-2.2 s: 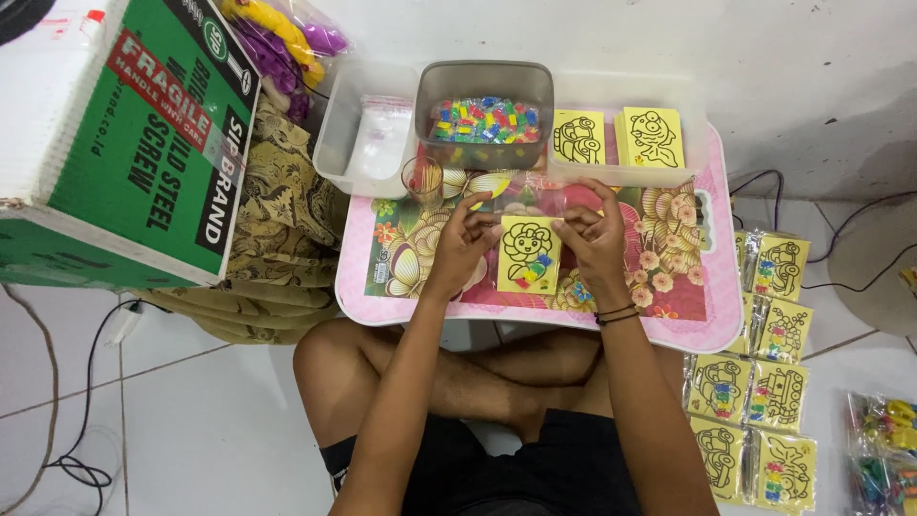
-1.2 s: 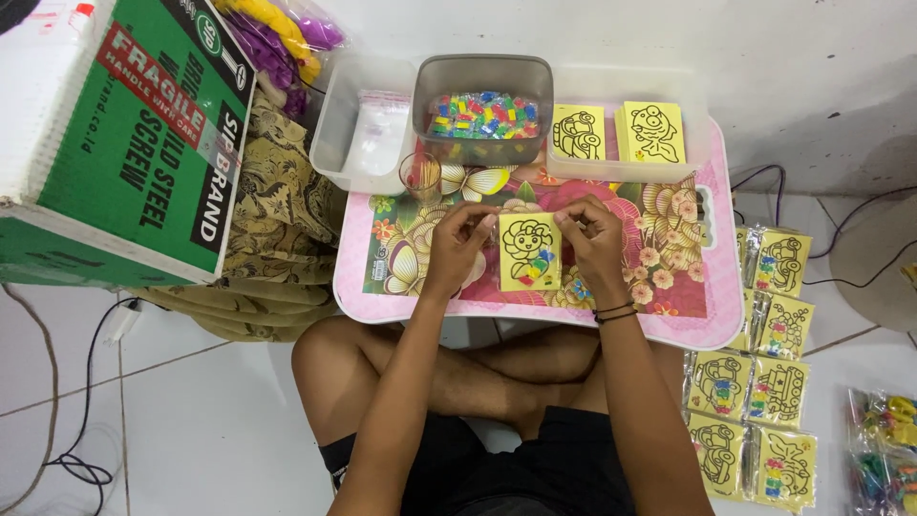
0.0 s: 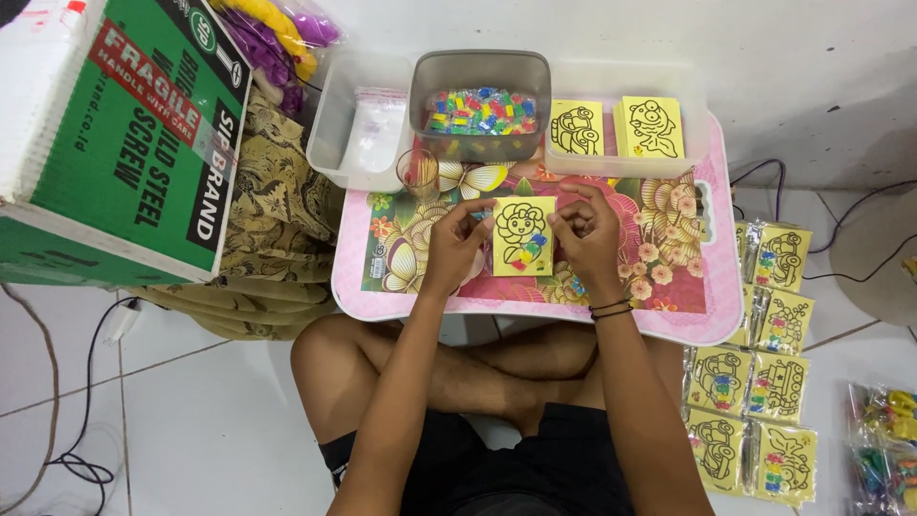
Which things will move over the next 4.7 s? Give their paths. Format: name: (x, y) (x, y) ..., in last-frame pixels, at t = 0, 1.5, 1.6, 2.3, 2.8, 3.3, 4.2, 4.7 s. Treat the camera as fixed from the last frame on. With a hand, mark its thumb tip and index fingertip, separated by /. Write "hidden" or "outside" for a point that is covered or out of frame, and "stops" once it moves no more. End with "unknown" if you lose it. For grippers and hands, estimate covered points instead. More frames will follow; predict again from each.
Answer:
bagged yellow flower picture card: (523, 236) (531, 232) (531, 232) (619, 251) (846, 334) (860, 331) (810, 338) (805, 334)
left hand: (492, 223)/(495, 201) (494, 225)/(482, 202) (495, 226)/(483, 207) (503, 228)/(507, 220) (521, 236)/(523, 232) stops
right hand: (553, 216)/(564, 186) (561, 214)/(556, 204) (559, 218)/(556, 206) (644, 256)/(641, 245) (881, 344)/(884, 327) (887, 336)/(914, 316) (809, 339)/(845, 324) (799, 332)/(833, 320)

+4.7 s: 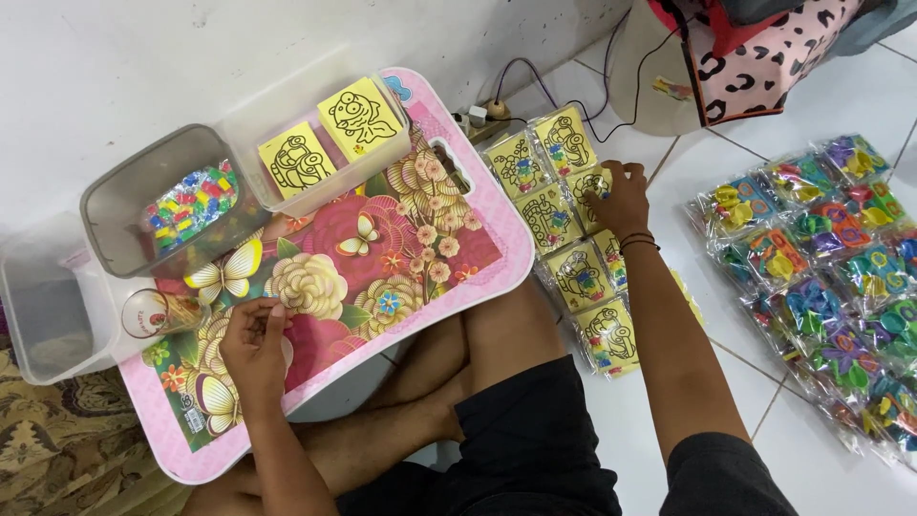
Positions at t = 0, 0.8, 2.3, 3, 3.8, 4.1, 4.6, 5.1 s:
clear plastic bag: hidden hidden (72, 271) outside (264, 297) (266, 300) (283, 288) (276, 294)
left hand: (279, 306)/(278, 301) (276, 304)/(278, 301) (254, 321)/(247, 300) (252, 311)/(254, 300) (256, 299)/(254, 287) (246, 295)/(250, 287) (257, 299)/(266, 295) (264, 302)/(264, 298)
right hand: (591, 194)/(605, 167) (572, 161)/(587, 129) (114, 317)/(121, 294) outside (298, 313)/(286, 302) (286, 300)/(263, 288) (286, 256)/(273, 209) (271, 267)/(260, 230)

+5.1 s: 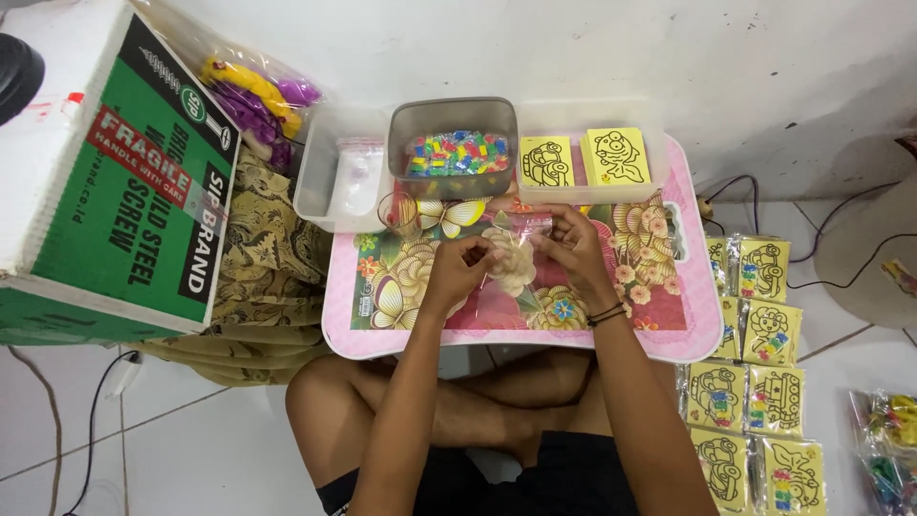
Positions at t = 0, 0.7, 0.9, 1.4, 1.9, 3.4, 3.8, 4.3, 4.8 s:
yellow fish picture card: (618, 156) (618, 156) (618, 156) (618, 156) (618, 156) (618, 156) (601, 154) (614, 127) (590, 198)
right hand: (530, 237)/(536, 206) (548, 226)/(557, 195) (546, 236)/(551, 196) (540, 236)/(540, 210) (548, 225)/(550, 199) (611, 141)/(611, 131) (598, 168)/(616, 152) (646, 128)/(631, 114) (609, 220)/(614, 202)

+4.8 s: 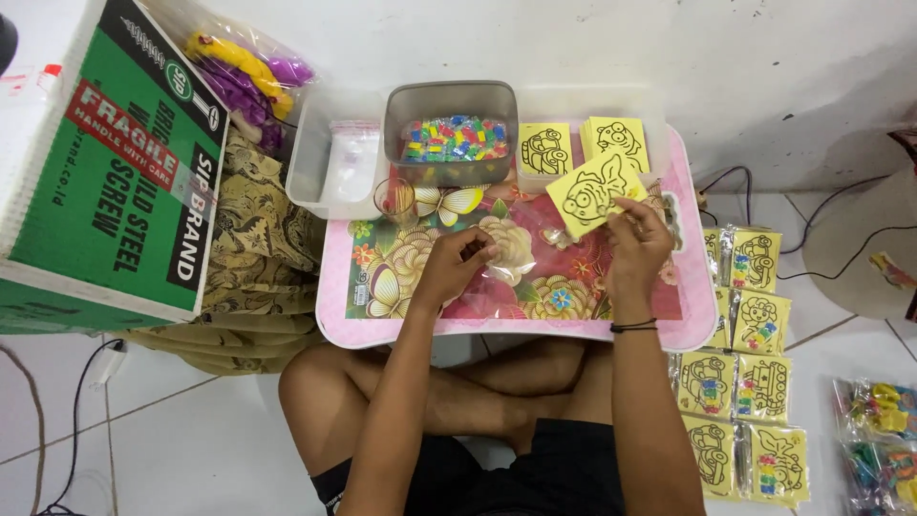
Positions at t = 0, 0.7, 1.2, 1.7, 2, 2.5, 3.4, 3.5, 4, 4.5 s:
clear plastic bag: (504, 262) (505, 266) (499, 268) (499, 269) (503, 268) (513, 260) (519, 235) (519, 234) (513, 232) (510, 238)
yellow fish picture card: (596, 193) (570, 219) (543, 239) (529, 250) (517, 259) (510, 264) (501, 236) stops
left hand: (496, 253)/(493, 255) (494, 250)/(495, 253) (495, 251)/(497, 252) (493, 249)/(495, 254) (493, 250)/(496, 252) (481, 230)/(497, 227) (480, 236)/(481, 218) (481, 235)/(483, 216) (472, 231)/(477, 217) (473, 233)/(478, 224)
right hand: (613, 217)/(618, 198) (595, 226)/(613, 200) (578, 230)/(579, 210) (570, 232)/(560, 221) (545, 246)/(546, 230) (546, 255)/(547, 240) (573, 221)/(560, 231) (573, 219)/(558, 230) (627, 212)/(606, 224) (449, 179)/(433, 170)

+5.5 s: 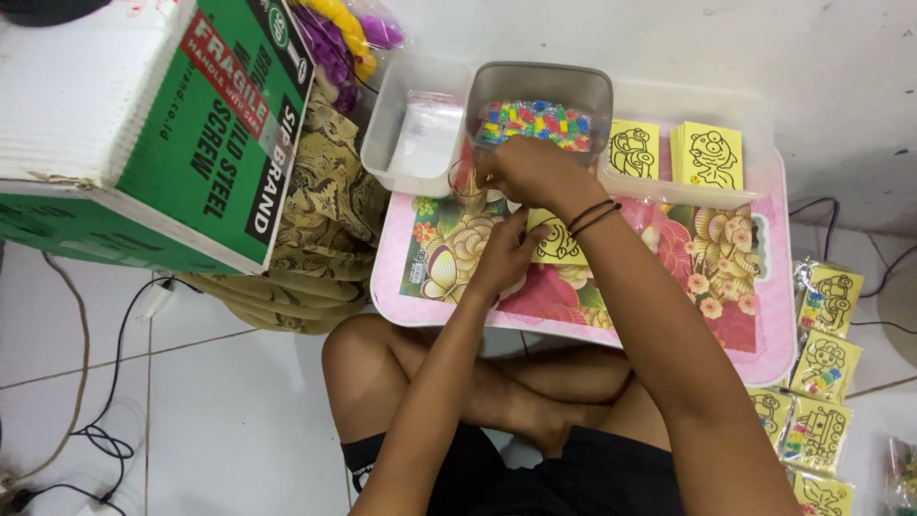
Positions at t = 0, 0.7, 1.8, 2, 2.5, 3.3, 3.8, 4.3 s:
clear plastic bag: (565, 239) (580, 233) (582, 236) (582, 237) (582, 237) (586, 237) (580, 228) (572, 238)
thin wooden stick: (471, 175) (577, 149) (622, 238) hidden hidden hidden hidden hidden
right hand: (496, 187)/(489, 185) (594, 150)/(592, 138) (613, 247)/(614, 232) (598, 255)/(598, 240) (587, 260)/(589, 242) (683, 209)/(620, 228) (695, 149)/(693, 159) (484, 162)/(502, 158)

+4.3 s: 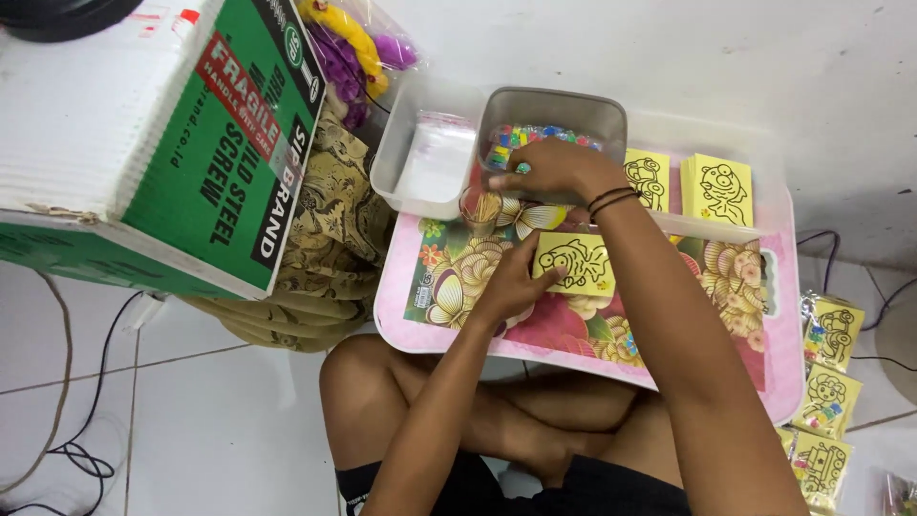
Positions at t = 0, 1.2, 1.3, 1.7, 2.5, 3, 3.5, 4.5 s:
clear plastic bag: (585, 267) (600, 264) (601, 263) (596, 267) (591, 272) (591, 278) (597, 278) (595, 238)
small packet of colored sand: hidden (669, 261) (656, 261) (609, 256) (605, 262) (581, 265) (574, 263) (565, 252)
right hand: (497, 187)/(514, 182) (695, 261)/(695, 246) (679, 260)/(681, 243) (626, 255)/(649, 238) (609, 267)/(614, 265) (581, 258)/(603, 252) (595, 271)/(603, 261) (631, 258)/(617, 254)

